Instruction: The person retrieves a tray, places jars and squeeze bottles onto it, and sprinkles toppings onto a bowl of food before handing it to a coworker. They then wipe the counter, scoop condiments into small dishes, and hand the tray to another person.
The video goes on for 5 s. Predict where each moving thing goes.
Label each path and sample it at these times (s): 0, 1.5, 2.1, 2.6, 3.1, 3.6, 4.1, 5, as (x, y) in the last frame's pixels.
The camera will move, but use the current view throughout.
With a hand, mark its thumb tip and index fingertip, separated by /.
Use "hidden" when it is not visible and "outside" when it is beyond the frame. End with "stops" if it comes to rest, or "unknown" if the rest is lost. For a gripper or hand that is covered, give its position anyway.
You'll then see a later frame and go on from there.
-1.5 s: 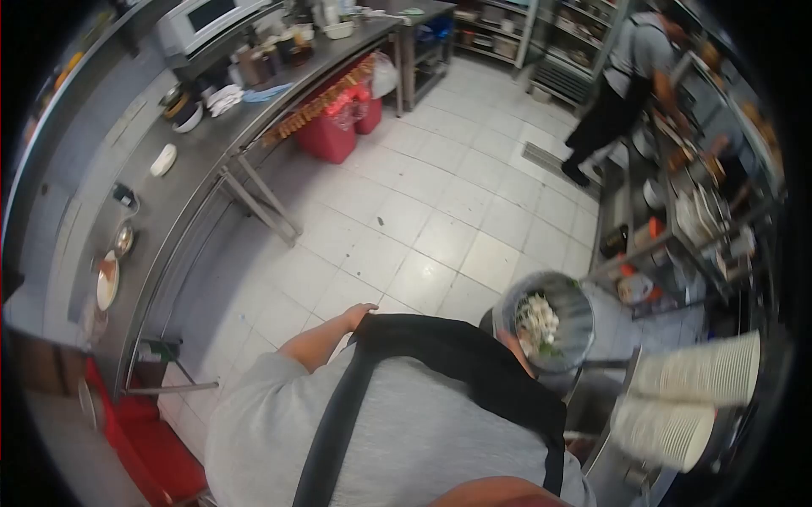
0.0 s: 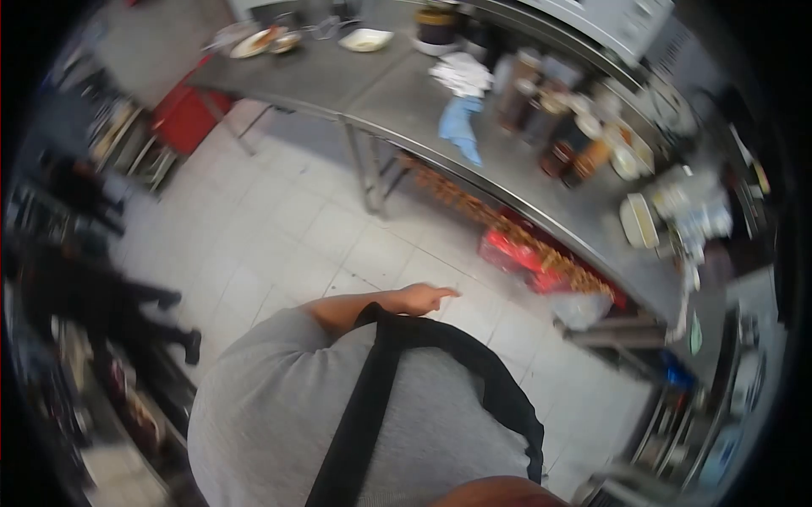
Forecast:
left hand: (438, 312)/(452, 297) (189, 286)/(188, 288) (121, 231)/(120, 230) (117, 238)/(117, 240) (86, 250)/(85, 252) (88, 240)/(89, 245) (81, 224)/(81, 227) (50, 233)/(50, 239)
right hand: (479, 376)/(479, 374) (258, 155)/(265, 153) (197, 150)/(200, 152) (124, 167)/(125, 166) (75, 151)/(75, 150) (67, 165)/(65, 167) (61, 158)/(59, 158) (60, 156)/(58, 156)

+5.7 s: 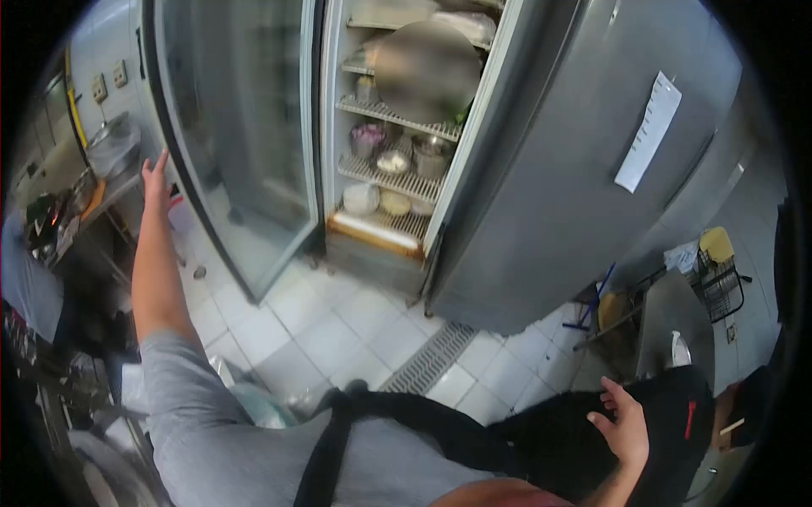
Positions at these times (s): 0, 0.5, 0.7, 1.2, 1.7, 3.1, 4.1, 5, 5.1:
glass refrigerator door: (241, 133) (244, 70) (278, 60) (422, 82) (439, 148) hidden hidden hidden hidden
left hand: (166, 147)/(149, 161) (185, 131)/(178, 129) (253, 149)/(230, 133) (472, 136)/(473, 114) (477, 121)/(464, 111) (674, 253)/(674, 243) (704, 343)/(708, 351) (714, 381)/(720, 388) (727, 375)/(735, 382)
right hand: (593, 421)/(609, 381) (571, 335)/(588, 296) (547, 311)/(564, 272) (577, 387)/(603, 363) (622, 357)/(636, 350) unknown

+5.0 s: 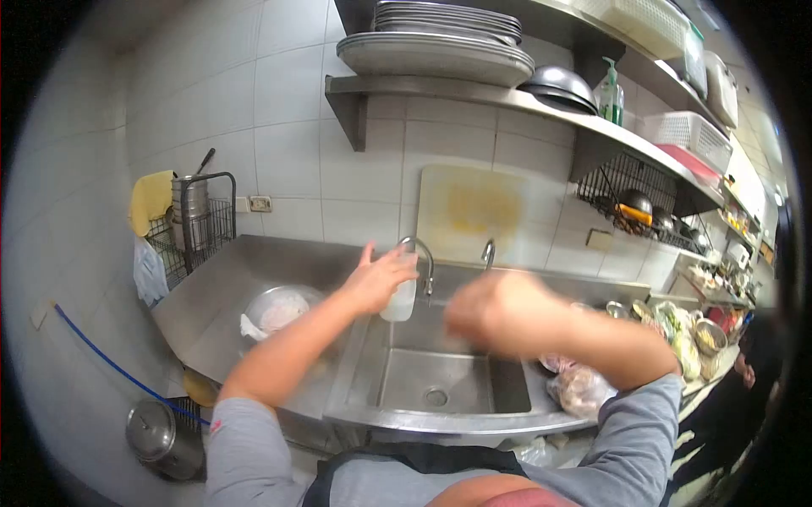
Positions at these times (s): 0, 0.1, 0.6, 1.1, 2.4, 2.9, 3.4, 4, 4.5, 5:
left hand: (391, 288)/(412, 276) (401, 263)/(428, 241) (356, 176)/(391, 145) (318, 146)/(351, 110) (432, 65)/(418, 28) unknown
right hand: (469, 329)/(457, 321) (511, 177)/(496, 172) outside/(467, 6) (451, 8)/(465, 14) outside unknown

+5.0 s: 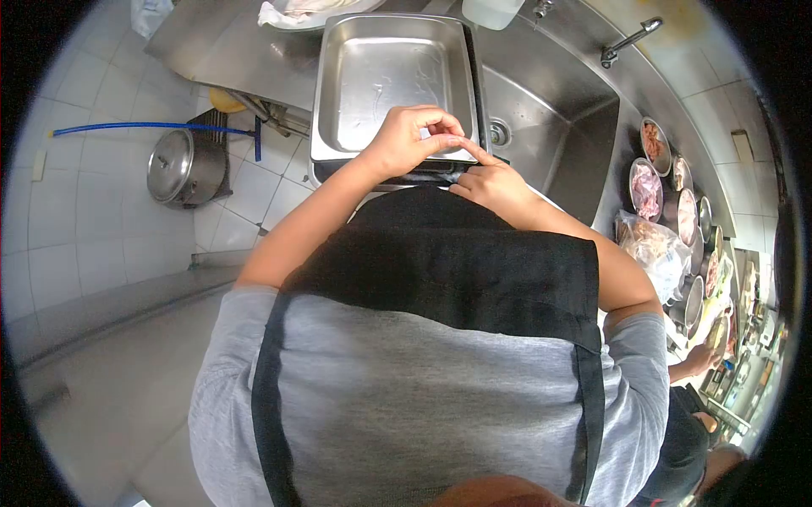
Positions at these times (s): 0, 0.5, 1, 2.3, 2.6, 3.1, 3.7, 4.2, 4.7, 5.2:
dark metal tray: (412, 171) (391, 170) (385, 153) (392, 78) (385, 73) (409, 68) (582, 38) (756, 213) (694, 414) (657, 402)
shiny steel pan: (396, 84) (389, 85) (372, 67) hidden hidden hidden hidden hidden hidden hidden
left hand: (457, 142)/(457, 135) (336, 175)/(329, 157) (346, 197)/(339, 186) (344, 172)/(344, 168) (345, 168)/(345, 161) (327, 142)/(327, 140) (469, 48)/(458, 47) (702, 296)/(676, 201) (686, 405)/(687, 395) (666, 388)/(657, 386)
right hand: (467, 192)/(460, 191) (462, 153)/(442, 129) (437, 124)/(444, 109) unknown

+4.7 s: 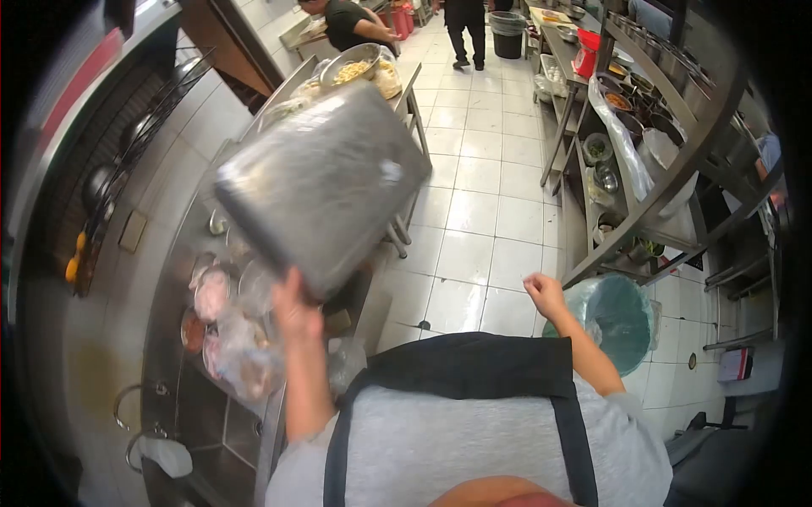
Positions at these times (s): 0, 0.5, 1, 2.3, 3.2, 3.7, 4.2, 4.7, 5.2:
dark metal tray: (322, 185) (440, 141) (447, 64) (431, 28) (433, 21) (430, 24) (432, 8) (421, 9) outside
left hand: (294, 268)/(290, 264) (409, 152)/(414, 168) (422, 77)/(427, 83) (416, 26)/(416, 33) (421, 23)/(423, 29) (419, 25)/(421, 30) (423, 10)/(423, 13) (414, 11)/(414, 13) outside
right hand: (527, 285)/(529, 283) (567, 261)/(568, 265) (526, 89)/(527, 91) (528, 39)/(531, 41) (498, 3)/(498, 4) (516, 35)/(517, 37) outside/(478, 1) (490, 17)/(492, 16) (474, 4)/(475, 4)

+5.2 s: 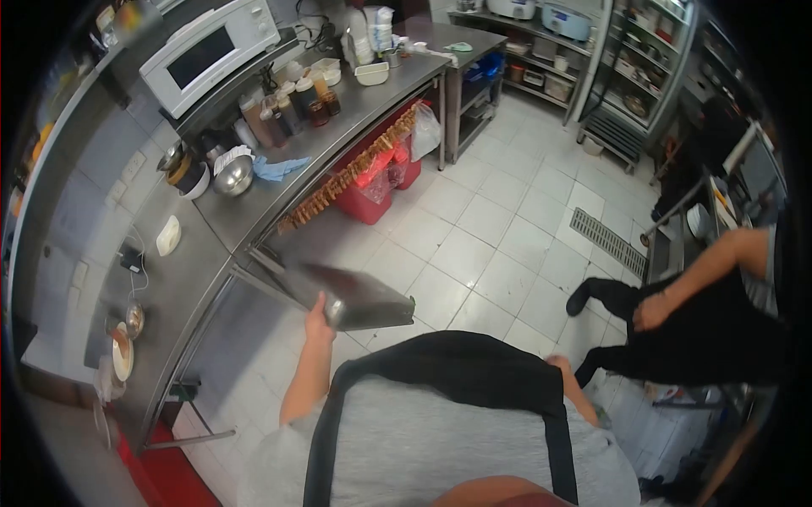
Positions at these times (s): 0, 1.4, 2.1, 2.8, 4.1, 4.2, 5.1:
dark metal tray: (353, 297) (502, 41) (472, 32) stops
glass jar of red sauce: hidden (324, 104) (324, 104) (321, 104) (383, 69) (394, 53) (472, 23)
glass jar of chili flakes in oil: (317, 114) (317, 114) (317, 114) (317, 114) (402, 77) (412, 65) (483, 28)
left hand: (322, 293)/(324, 293) (441, 78)/(441, 71) (429, 51)/(424, 47) (338, 102)/(310, 102) (393, 67)/(375, 62) (403, 52)/(387, 47) (475, 24)/(469, 18)
right hand: (542, 361)/(544, 365) (518, 57)/(515, 62) (490, 36)/(490, 40) (431, 8)/(429, 5) (414, 53)/(398, 48) (425, 43)/(410, 38) (482, 26)/(484, 21)

